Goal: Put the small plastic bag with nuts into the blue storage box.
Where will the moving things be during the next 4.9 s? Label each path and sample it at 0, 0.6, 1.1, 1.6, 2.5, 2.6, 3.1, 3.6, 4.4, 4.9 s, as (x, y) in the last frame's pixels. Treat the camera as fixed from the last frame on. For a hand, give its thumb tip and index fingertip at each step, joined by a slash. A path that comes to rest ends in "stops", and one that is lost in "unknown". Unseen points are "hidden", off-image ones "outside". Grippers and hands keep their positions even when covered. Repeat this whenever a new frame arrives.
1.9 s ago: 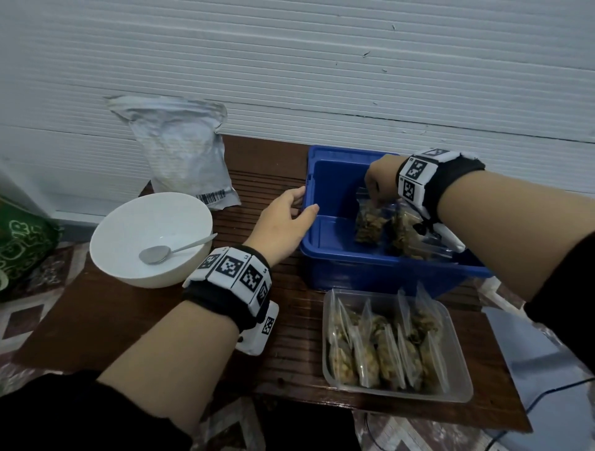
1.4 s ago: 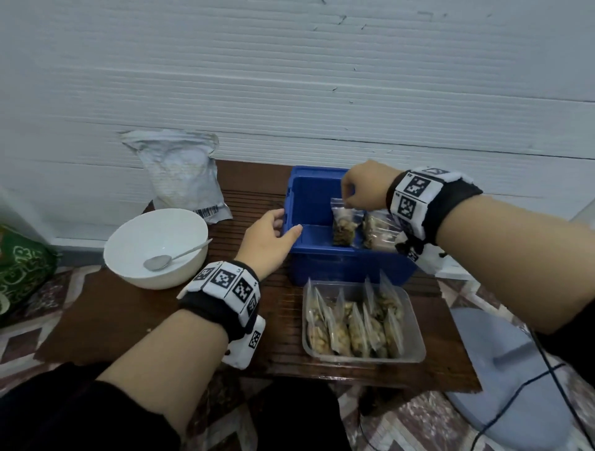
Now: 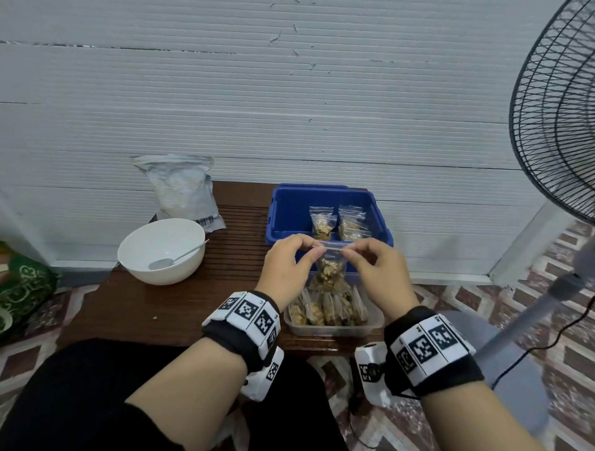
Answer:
small zip bag of nuts: (331, 265) (331, 269) (325, 273) (320, 266) (321, 228) stops
small zip bag of nuts: hidden hidden hidden hidden (358, 305) (358, 305) (358, 305) (358, 305) (354, 276) (339, 265)
left hand: (320, 250)/(323, 252) (320, 257)/(322, 258) (313, 259)/(315, 259) (309, 247)/(309, 247) (274, 215)/(267, 206) (273, 216)/(268, 207) (273, 216)/(269, 206) (278, 231)/(270, 219) (321, 261)/(317, 242) (331, 247)/(335, 246)
right hand: (343, 252)/(342, 255) (342, 257)/(340, 261) (332, 259)/(333, 261) (326, 249)/(324, 254) (327, 218)/(324, 217) (326, 220)/(324, 221) (326, 219)/(324, 220) (320, 210)/(326, 214) (368, 268)/(363, 265) (353, 252)/(344, 244)

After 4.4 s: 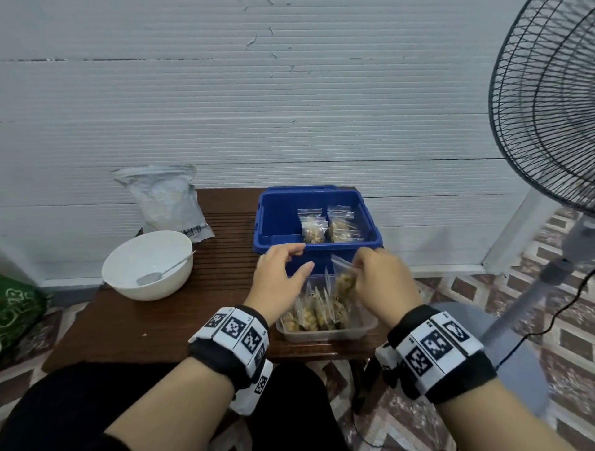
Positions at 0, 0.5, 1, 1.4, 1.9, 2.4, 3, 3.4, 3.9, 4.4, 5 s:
small zip bag of nuts: (345, 278) (328, 268) (327, 268) (327, 268) (329, 271) (322, 272) (323, 276) (330, 231) (320, 223) (312, 233) (309, 227)
left hand: (310, 265)/(305, 246) (319, 251)/(323, 249) (317, 251)/(318, 254) (317, 255)/(315, 258) (314, 257)/(316, 257) (321, 259)/(321, 258) (318, 261)/(318, 262) (297, 229)/(299, 233) (259, 215)/(255, 212) (260, 220)/(256, 213) (264, 226)/(256, 219)
right hand: (358, 269)/(353, 266) (342, 254)/(332, 247) (345, 253)/(345, 238) (344, 254)/(350, 240) (343, 254)/(354, 236) (334, 256)/(345, 242) (328, 259)/(338, 241) (334, 210)/(333, 217) (320, 206)/(320, 206) (319, 226)/(315, 231) (300, 214)/(304, 211)

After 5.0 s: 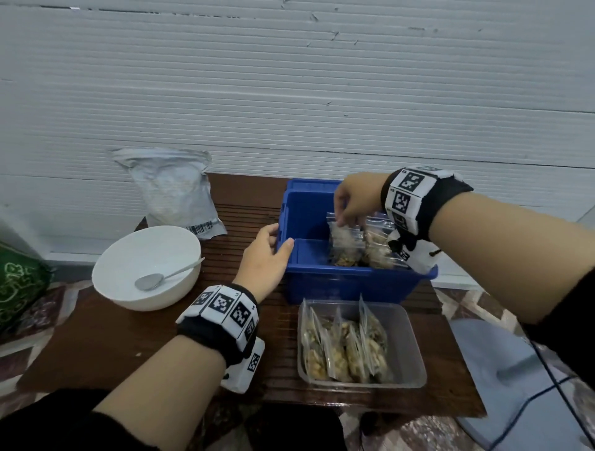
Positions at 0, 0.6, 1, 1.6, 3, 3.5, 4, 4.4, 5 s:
small zip bag of nuts: (374, 333) (374, 333) (371, 317) (349, 308) (355, 330) (356, 331) (359, 317) (391, 225) (348, 250)
left hand: (290, 239)/(280, 226) (303, 280)/(288, 250) (307, 290)/(283, 259) (343, 296)/(348, 299) (357, 315)/(360, 312) (346, 310)/(350, 312) (354, 296)/(356, 293) (269, 225)/(271, 222) (286, 224)/(279, 217)
right hand: (336, 227)/(341, 225) (358, 320)/(390, 339) (384, 311)/(384, 313) (377, 309)/(377, 311) (379, 317)/(377, 320) (380, 318)/(381, 320) (375, 294)/(376, 303) (407, 197)/(406, 201) (354, 240)/(352, 239)

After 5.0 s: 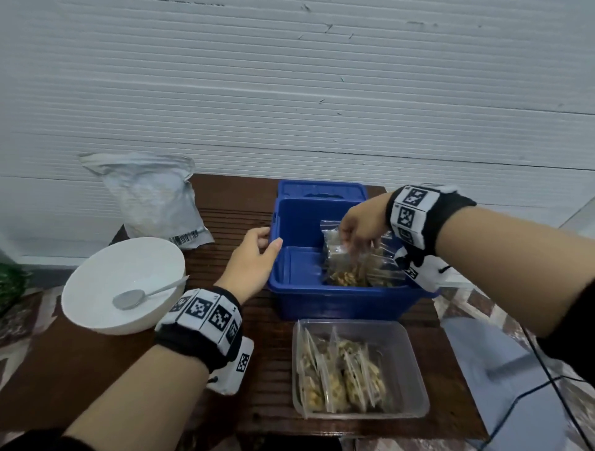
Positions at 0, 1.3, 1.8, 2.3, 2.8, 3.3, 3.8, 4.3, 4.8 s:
small zip bag of nuts: (372, 377) (372, 377) (363, 370) (383, 342) (343, 339) (351, 339) (349, 347) (376, 319) (359, 261)
left hand: (279, 238)/(270, 229) (291, 274)/(274, 251) (306, 318)/(281, 271) (308, 312)/(307, 295) (345, 320)/(348, 324) (342, 323)/(344, 322) (347, 328)/(350, 330) (312, 292)/(317, 293) (260, 239)/(269, 244)
right hand: (351, 254)/(349, 252) (332, 298)/(348, 308) (366, 384)/(371, 388) (407, 351)/(396, 346) (366, 330)/(363, 325) (382, 331)/(384, 341) (365, 338)/(371, 343) (387, 300)/(392, 308) (374, 237)/(361, 238)

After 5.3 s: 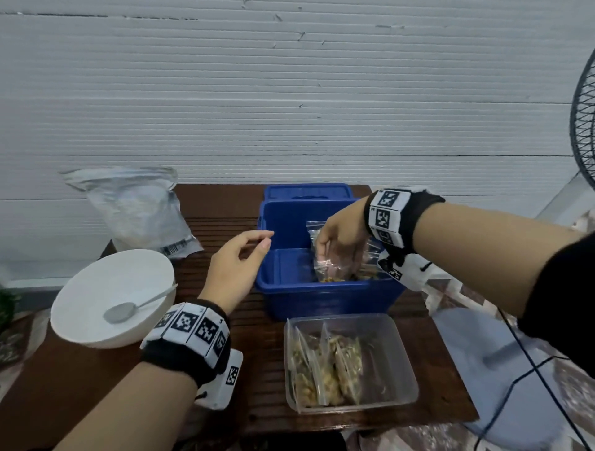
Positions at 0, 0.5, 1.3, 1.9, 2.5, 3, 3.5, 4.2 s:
small zip bag of nuts: (346, 372) (346, 372) (346, 372) (345, 361) (354, 367) (355, 375) stops
left hand: (265, 241)/(272, 233) (268, 241)/(274, 233) (281, 271)/(284, 258) (315, 346)/(317, 319) (340, 359)/(344, 367) (347, 363)/(350, 377) (346, 361)/(344, 367) (349, 368)/(348, 366)
right hand: (336, 260)/(327, 266) (341, 269)/(335, 272) (323, 276)/(326, 278) (350, 370)/(359, 378) (372, 368)/(375, 376) (371, 367)/(373, 373) (367, 369)/(368, 373) (363, 372)/(365, 373)

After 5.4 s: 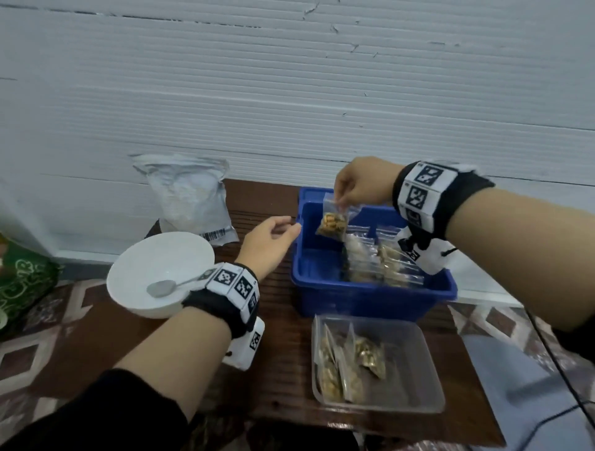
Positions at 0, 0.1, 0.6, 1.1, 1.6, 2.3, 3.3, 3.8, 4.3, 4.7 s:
small zip bag of nuts: (334, 219) (328, 225) (317, 244) stops
small zip bag of nuts: (352, 377) (352, 377) (352, 377) (352, 377) (352, 377) (355, 355) (364, 355) (367, 345) (351, 228) (327, 241)
left hand: (298, 225)/(291, 219) (302, 231)/(295, 221) (299, 235)/(296, 220) (300, 236)/(295, 223) (298, 271)/(290, 262) (347, 348)/(354, 331) (374, 350)/(374, 355) (364, 333)/(367, 335) (283, 249)/(286, 252) (300, 247)/(295, 232)
right hand: (337, 210)/(337, 207) (329, 216)/(328, 215) (321, 221)/(317, 225) (323, 211)/(323, 214) (337, 285)/(350, 296) (375, 354)/(373, 361) (383, 356)/(398, 347) (381, 346)/(391, 357) (364, 215)/(364, 214) (335, 227)/(331, 228)

